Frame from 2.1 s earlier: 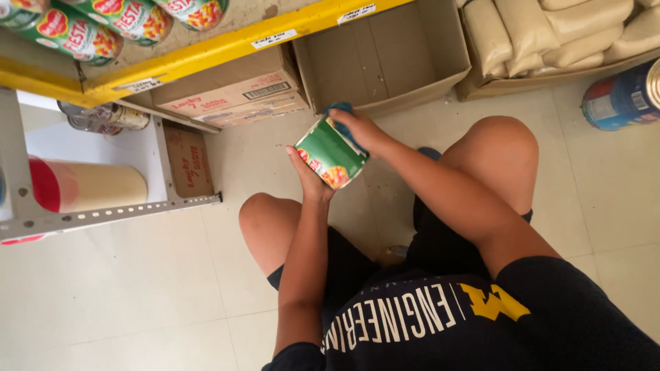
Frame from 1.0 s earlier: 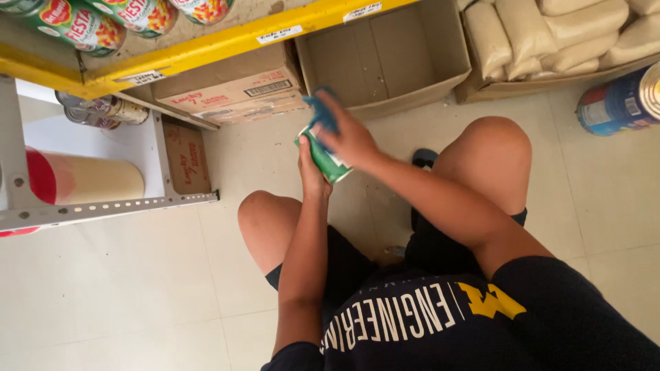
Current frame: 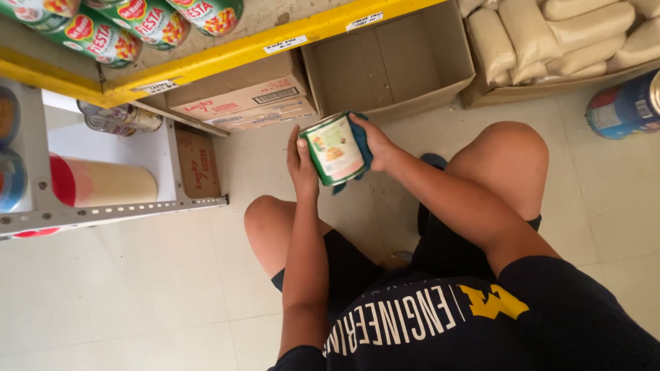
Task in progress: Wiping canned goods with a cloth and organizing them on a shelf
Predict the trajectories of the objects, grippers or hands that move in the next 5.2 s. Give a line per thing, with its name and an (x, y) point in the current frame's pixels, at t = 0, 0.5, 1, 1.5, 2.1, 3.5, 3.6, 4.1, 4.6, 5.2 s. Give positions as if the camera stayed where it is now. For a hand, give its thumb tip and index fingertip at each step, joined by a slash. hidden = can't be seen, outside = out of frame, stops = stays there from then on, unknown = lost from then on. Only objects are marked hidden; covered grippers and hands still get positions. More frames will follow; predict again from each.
blue cloth: (360, 144) (330, 146) (336, 132) (349, 117) (322, 137) (308, 160) (309, 168) (325, 142) (339, 143) (351, 183)
green Fiesta fruit can: (334, 150) (322, 156) (316, 155) (334, 158) (323, 171) (293, 154) (293, 151) (297, 158) (350, 185) (334, 145)
left hand: (304, 141)/(300, 130) (293, 143)/(308, 144) (284, 147)/(306, 136) (292, 153)/(316, 139) (298, 145)/(312, 138) (255, 160)/(281, 138) (256, 162)/(281, 139) (270, 162)/(280, 133) (348, 191)/(332, 144) (344, 173)/(289, 123)
right hand: (351, 116)/(342, 130) (308, 185)/(299, 151) (323, 146)/(329, 140) (334, 115)/(334, 120) (313, 173)/(305, 131) (311, 205)/(294, 174) (312, 211)/(295, 188) (326, 161)/(322, 151) (345, 157)/(362, 155) (346, 133)/(338, 141)

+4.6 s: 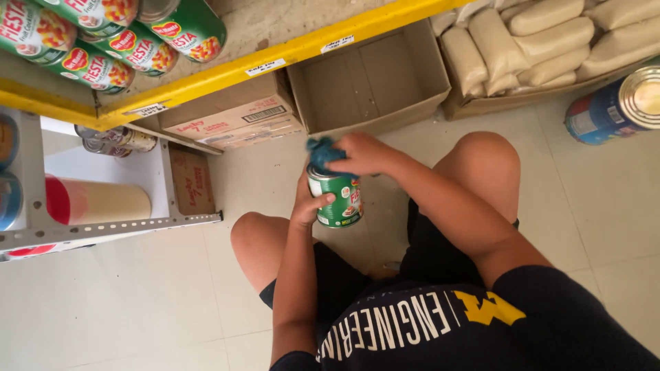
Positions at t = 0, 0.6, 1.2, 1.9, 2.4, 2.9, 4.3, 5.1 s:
blue cloth: (324, 154) (339, 192) (373, 109) (335, 124) (334, 133) (333, 131) (339, 129) (351, 105)
green Fiesta fruit can: (336, 194) (318, 155) (279, 13) outside outside outside outside outside
green Fiesta fruit can: (98, 12) (98, 12) (98, 12) (98, 12) (98, 12) (98, 12) (98, 12) (233, 65)
left hand: (335, 200)/(318, 154) (327, 183)/(273, 135) (319, 55)/(258, 27) outside outside outside outside (283, 105)/(189, 63)
right hand: (330, 167)/(348, 164) (332, 143)/(325, 151) (353, 98)/(360, 99) (344, 140)/(344, 125) (345, 150)/(343, 134) (344, 148)/(342, 131) (348, 149)/(345, 132) (336, 81)/(348, 101)

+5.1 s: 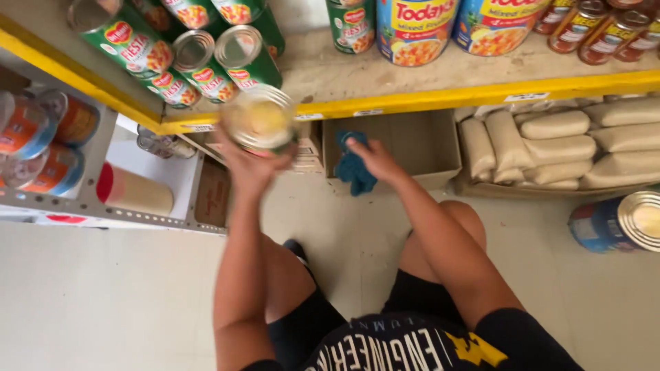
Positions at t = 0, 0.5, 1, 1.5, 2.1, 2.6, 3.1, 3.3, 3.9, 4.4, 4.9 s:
blue cloth: (355, 165) (320, 123) (323, 142) (351, 148) (323, 151) (347, 171) (326, 152) (323, 179) (292, 167) (339, 153) (321, 142)
green Fiesta fruit can: (260, 122) (320, 157) (315, 165) (316, 168) (322, 180) (315, 164) (316, 167) (306, 162) (302, 154) (310, 171) (296, 167)
left hand: (294, 154)/(232, 112) (337, 174)/(304, 128) (329, 175)/(297, 133) (324, 185)/(298, 139) (337, 175)/(314, 141) (323, 171)/(298, 131) (321, 163)/(300, 136) (314, 168)/(284, 135) (293, 154)/(289, 147) (284, 156)/(291, 150) (273, 153)/(282, 154)
right hand: (346, 144)/(353, 161) (316, 149)/(317, 119) (322, 164)/(327, 153) (349, 164)/(356, 157) (322, 162)/(324, 151) (346, 161)/(343, 151) (324, 164)/(327, 146) (321, 185)/(320, 173) (288, 188)/(277, 158) (332, 141)/(324, 152) (309, 164)/(314, 148)

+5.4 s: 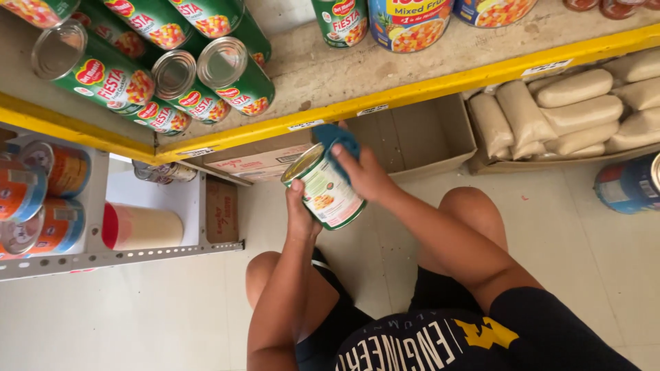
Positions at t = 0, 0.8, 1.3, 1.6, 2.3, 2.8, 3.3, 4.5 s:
blue cloth: (337, 145) (330, 176) (347, 168) (354, 165) (349, 138) (327, 161) (311, 197) (330, 175)
green Fiesta fruit can: (324, 187) (323, 179) (336, 187) (320, 174) (329, 183) (285, 175) stops
left hand: (293, 180)/(316, 174) (301, 167)/(308, 168) (303, 172)/(314, 162) (304, 164)/(299, 157) (280, 170)/(320, 163) (242, 171)/(282, 158) (240, 174)/(277, 158) (266, 170)/(289, 161)
right hand: (329, 151)/(333, 136) (303, 209)/(302, 165) (349, 148)/(341, 160) (344, 143)/(338, 159) (337, 140)/(337, 160) (325, 172)/(329, 151) (318, 217)/(308, 193) (325, 190)/(317, 168)

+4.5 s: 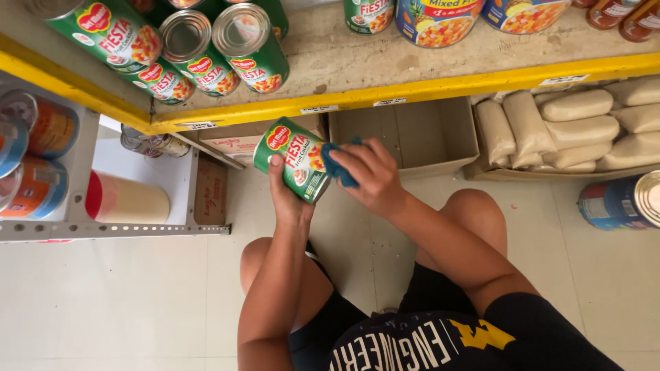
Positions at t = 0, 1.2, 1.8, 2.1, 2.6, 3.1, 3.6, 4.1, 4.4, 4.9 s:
blue cloth: (341, 163) (353, 151) (341, 210) (397, 156) (432, 135) (428, 138) (426, 134) (418, 136) (416, 136) (367, 136)
green Fiesta fruit can: (294, 159) (301, 156) (312, 136) (318, 41) (319, 13) outside outside stops
green Fiesta fruit can: (251, 48) (251, 48) (251, 48) (251, 48) (251, 48) (251, 48) (251, 48) (247, 35) (269, 65) (315, 146)
left hand: (272, 152)/(294, 145) (277, 167)/(278, 149) (327, 150)/(266, 106) (342, 59)/(282, 17) (339, 55)/(285, 32) (315, 37)/(279, 3) (297, 52)/(254, 47) (276, 37)/(217, 42) (307, 92)/(232, 48) (335, 170)/(292, 126)
right hand: (334, 177)/(329, 154) (350, 155)/(344, 134) (336, 177)/(336, 177) (390, 151)/(388, 151) (430, 130)/(422, 126) (425, 132)/(418, 125) (417, 129)/(415, 124) (408, 129)/(407, 124) (413, 113)/(413, 114) (369, 148)/(381, 109)

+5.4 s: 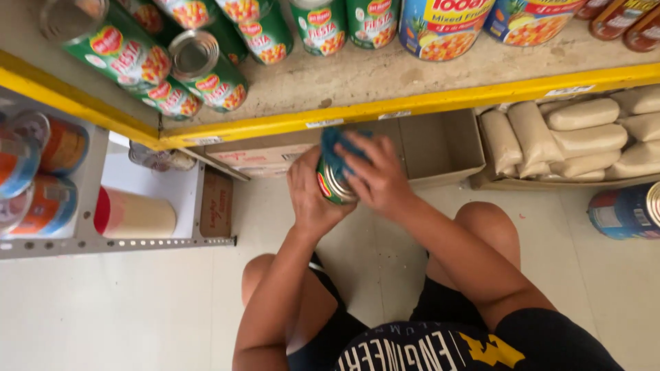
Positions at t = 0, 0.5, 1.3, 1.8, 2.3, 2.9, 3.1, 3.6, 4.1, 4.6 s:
blue cloth: (343, 153) (391, 189) (372, 174) (399, 146) (371, 162) (378, 146) (365, 158) (394, 154) (335, 182) (365, 141)
green Fiesta fruit can: (335, 179) (327, 165) (348, 171) (355, 171) (352, 166) (347, 167) (347, 169) (322, 158) (328, 153) (340, 170)
left hand: (352, 180)/(325, 149) (342, 179)/(302, 144) (366, 180)/(338, 145) (372, 185)/(340, 146) (369, 171)/(342, 143) (367, 175)/(333, 141) (369, 177)/(336, 143) (337, 167)/(310, 142) (321, 158)/(319, 145) (330, 166)/(329, 150)
right hand: (345, 172)/(338, 153) (398, 182)/(392, 173) (360, 198)/(337, 180) (406, 162)/(392, 141) (377, 172)/(373, 148) (385, 166)/(376, 135) (368, 183)/(352, 158) (397, 163)/(388, 147) (333, 189)/(317, 167) (372, 144)/(362, 112)

